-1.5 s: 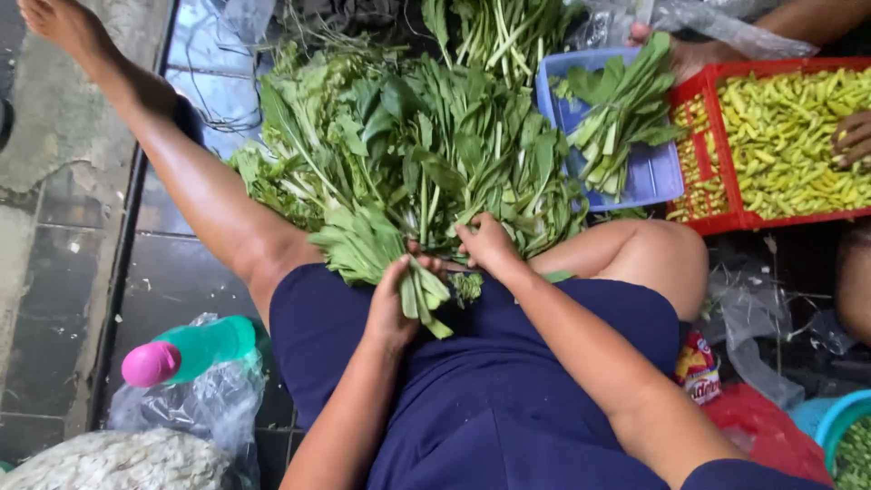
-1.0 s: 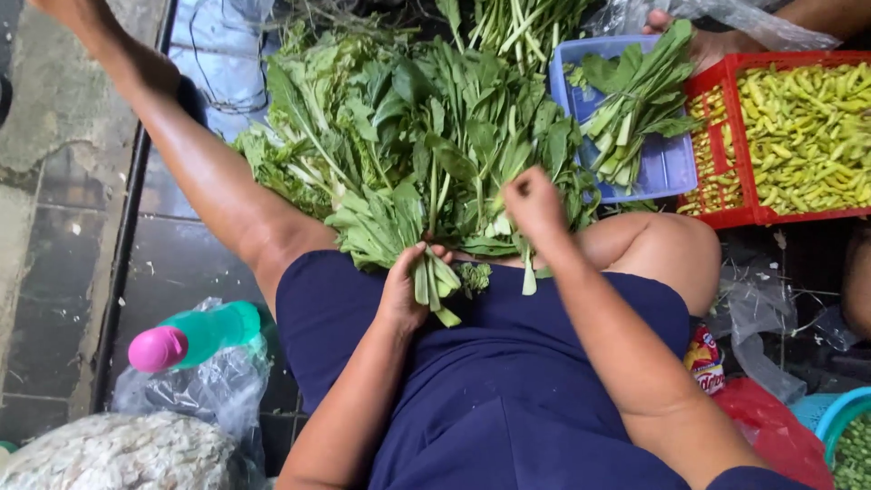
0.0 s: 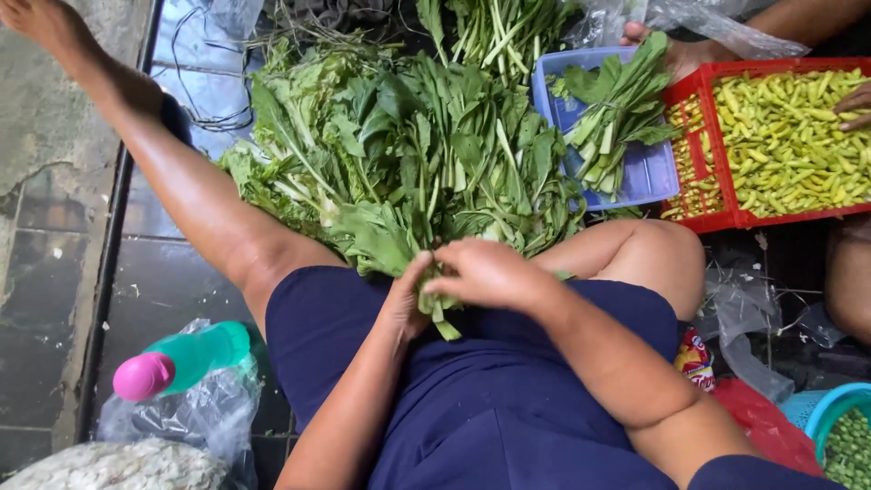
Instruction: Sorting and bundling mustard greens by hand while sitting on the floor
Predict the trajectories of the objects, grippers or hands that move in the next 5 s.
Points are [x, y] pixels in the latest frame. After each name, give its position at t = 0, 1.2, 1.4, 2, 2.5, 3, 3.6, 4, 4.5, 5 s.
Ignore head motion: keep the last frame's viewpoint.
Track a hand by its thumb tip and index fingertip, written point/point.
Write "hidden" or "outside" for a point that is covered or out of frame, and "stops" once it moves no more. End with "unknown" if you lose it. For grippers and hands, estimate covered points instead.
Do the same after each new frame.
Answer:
bunch of mustard greens: [396, 253] [404, 248] [404, 251] [400, 246] [399, 248] [419, 251] [406, 250] [403, 252] [399, 250] [438, 250]
small handful of mustard greens: hidden hidden hidden [528, 186] [507, 172] [483, 189] [453, 131] [504, 215] [503, 221] [533, 147]
left hand: [426, 256]/[439, 248] [433, 260]/[449, 254] [430, 259]/[448, 252] [427, 259]/[445, 252] [424, 255]/[443, 250] [457, 269]/[462, 258] [434, 260]/[451, 256] [438, 262]/[447, 259] [432, 260]/[442, 256] [472, 258]/[482, 259]
right hand: [426, 288]/[439, 262] [507, 267]/[535, 260] [526, 269]/[540, 265] [499, 226]/[510, 215] [529, 190]/[535, 168] [502, 191]/[503, 184] [518, 140]/[513, 146] [503, 179]/[507, 180] [543, 227]/[535, 208] [528, 173]/[558, 164]

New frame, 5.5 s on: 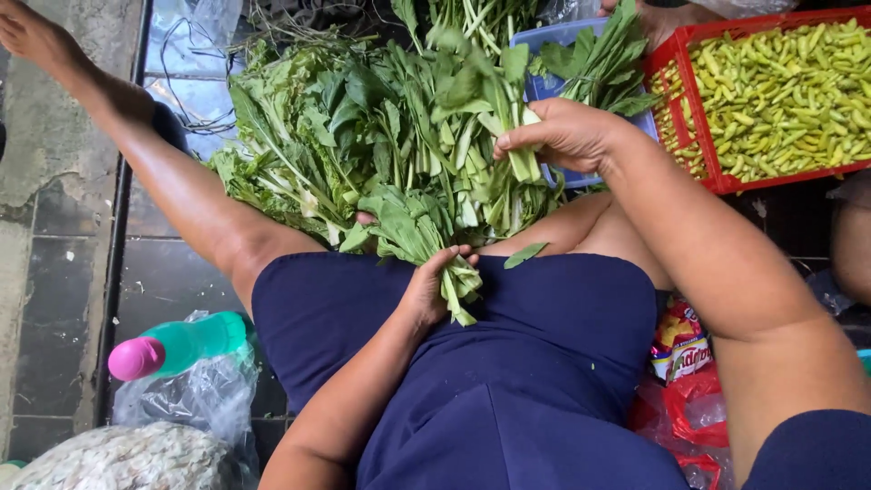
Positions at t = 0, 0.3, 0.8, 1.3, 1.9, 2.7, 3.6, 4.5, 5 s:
bunch of mustard greens: [421, 238] [423, 239] [418, 237] [406, 230] [426, 238] [427, 235] [565, 276] [586, 279] [576, 264]
small handful of mustard greens: [498, 109] [501, 76] [489, 136] [575, 181] [493, 216] hidden hidden hidden hidden
left hand: [458, 251]/[467, 249] [460, 254]/[469, 252] [445, 243]/[459, 235] [450, 246]/[450, 231] [465, 255]/[457, 246] [437, 239]/[468, 241] [571, 317]/[581, 330] [592, 314]/[601, 307] [578, 296]/[592, 286]
right hand: [500, 147]/[510, 134] [510, 108]/[498, 107] [469, 154]/[473, 152] [559, 190]/[548, 205] [479, 245]/[494, 235] [461, 294]/[469, 249] [601, 327]/[690, 275] [764, 340]/[760, 330] [736, 358]/[737, 360]

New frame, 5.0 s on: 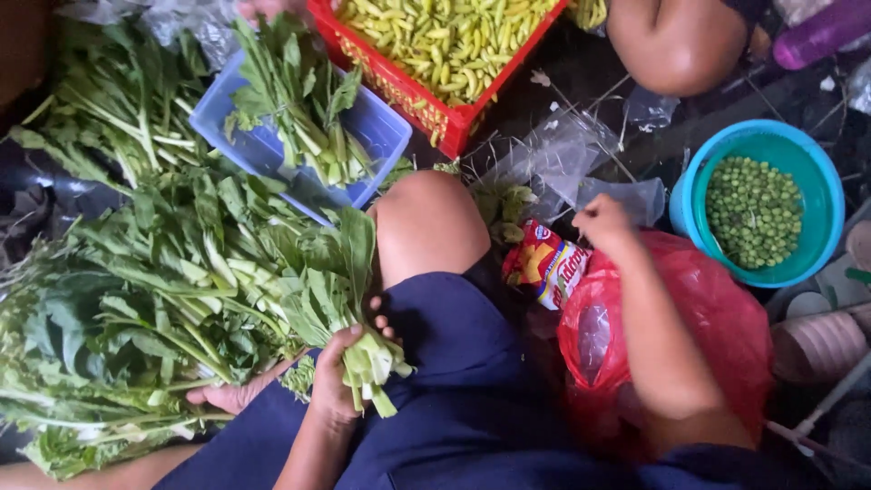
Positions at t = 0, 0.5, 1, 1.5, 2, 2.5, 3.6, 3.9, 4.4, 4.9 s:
bunch of mustard greens: [340, 302] [269, 360] [152, 388] [382, 273] [381, 272] [372, 277] [370, 281] [361, 281] [382, 278] [388, 279]
thin tying string: [578, 242] [494, 176] [393, 275] [439, 297] [342, 302] [359, 293] [385, 308] [376, 317] [408, 302] [411, 309]
left hand: [358, 331]/[375, 302] [276, 375]/[286, 340] [222, 405]/[250, 373] [430, 311]/[384, 290] [398, 330]/[372, 292] [361, 276]/[354, 278] [380, 308]/[380, 303] [392, 321]/[381, 332] [397, 309]/[397, 297] [396, 323]/[402, 320]
right hand: [580, 220]/[584, 220] [524, 174]/[513, 160] [406, 277]/[402, 273] [433, 306]/[432, 287] [422, 309]/[378, 307] [419, 306]/[374, 308] [405, 327]/[400, 303] [377, 315]/[388, 298] [423, 321]/[427, 310] [423, 308]/[422, 294]

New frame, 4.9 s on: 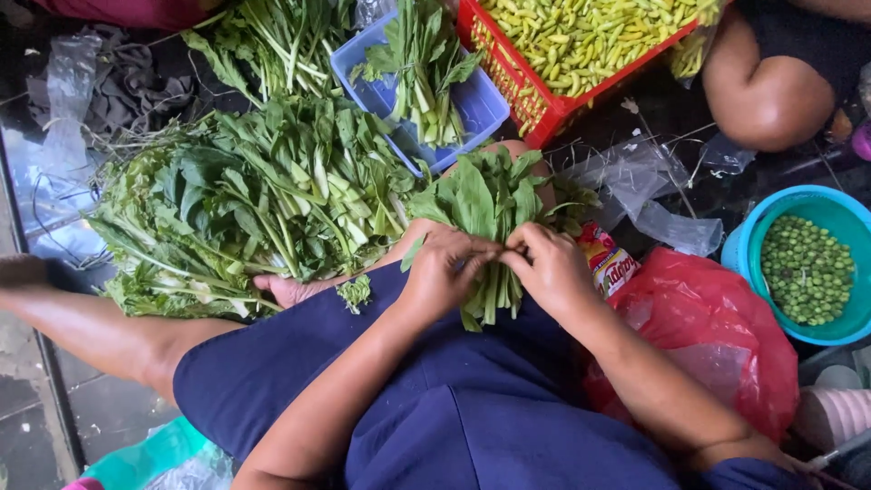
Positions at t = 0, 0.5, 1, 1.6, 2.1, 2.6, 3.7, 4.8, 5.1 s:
thin tying string: [501, 250] [500, 253] [508, 248] [491, 254] [493, 268] [502, 256] [496, 247] [495, 255] [489, 257]
left hand: [490, 254]/[496, 252] [494, 265]/[499, 259] [500, 264]/[503, 261] [456, 262]/[454, 272] [500, 279]/[492, 271] [497, 266]/[485, 268] [485, 257]/[494, 230] [478, 265]/[471, 265] [470, 268]/[462, 258]
right hand: [506, 258]/[510, 244] [504, 258]/[505, 252] [510, 249]/[509, 257] [532, 238]/[535, 237] [494, 267]/[499, 266] [513, 253]/[507, 244] [497, 252]/[496, 248] [508, 251]/[522, 241] [518, 256]/[524, 259]

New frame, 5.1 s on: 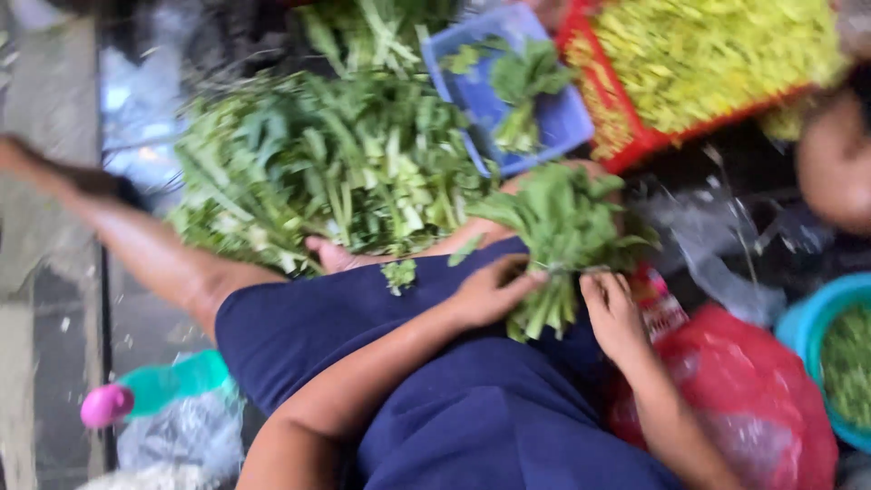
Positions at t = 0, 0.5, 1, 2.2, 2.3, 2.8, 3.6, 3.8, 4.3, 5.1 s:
bunch of mustard greens: [561, 238] [492, 106] [519, 30] outside stops
thin tying string: [561, 272] hidden hidden [498, 57] stops
left hand: [542, 278]/[530, 266] [522, 201]/[515, 160] [370, 163]/[366, 168] [380, 148]/[358, 140] [378, 154]/[356, 144] [377, 154]/[357, 147] [365, 152]/[342, 139] [367, 146]/[343, 136] [377, 145]/[369, 146] [405, 160]/[396, 146]
right hand: [585, 278]/[588, 283] [541, 195]/[555, 166] [539, 61]/[577, 69] [429, 117]/[424, 123] [410, 131]/[410, 137] [400, 154]/[402, 153] [398, 149]/[399, 146] [399, 155]/[405, 147] [396, 142]/[403, 143] [419, 115]/[426, 132]

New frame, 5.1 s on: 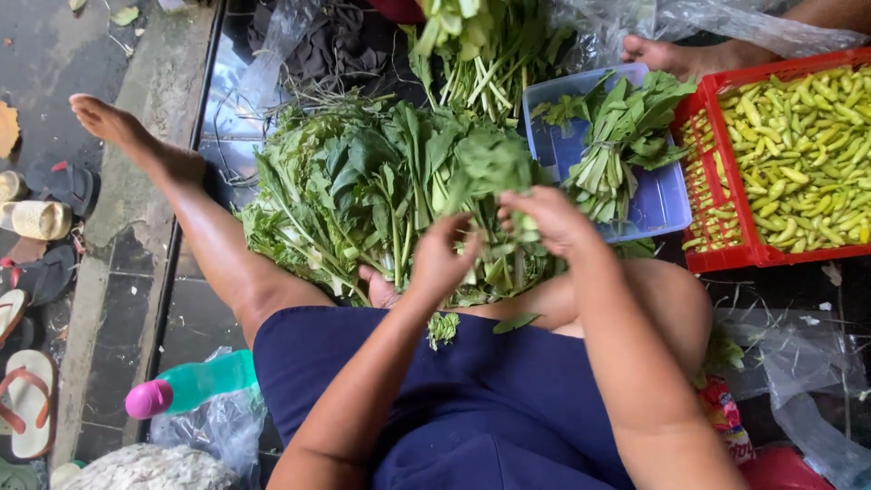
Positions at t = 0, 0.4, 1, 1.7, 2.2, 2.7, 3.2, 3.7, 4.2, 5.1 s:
bunch of mustard greens: [501, 177] [571, 180] [560, 178] [596, 176] [614, 154] [535, 214] [476, 247] [466, 253] [471, 263] [485, 256]
handful of thick-stemmed mustard greens: hidden hidden [453, 181] [446, 148] [437, 137] [438, 214] [441, 244] hidden hidden hidden
left hand: [479, 237]/[472, 217] [488, 217]/[464, 214] [542, 225]/[532, 224] [468, 195]/[438, 181] [450, 177]/[420, 161] [429, 253]/[430, 254] [447, 288]/[450, 282] [453, 282]/[443, 279] [487, 309]/[484, 311] [500, 287]/[543, 285]
right hand: [505, 192]/[508, 207] [555, 187]/[560, 196] [526, 197]/[556, 197] [574, 198]/[592, 199] [570, 195]/[586, 197] [515, 234]/[522, 229] [471, 278]/[495, 274] [477, 285]/[482, 275] [473, 270]/[478, 272] [482, 388]/[513, 317]

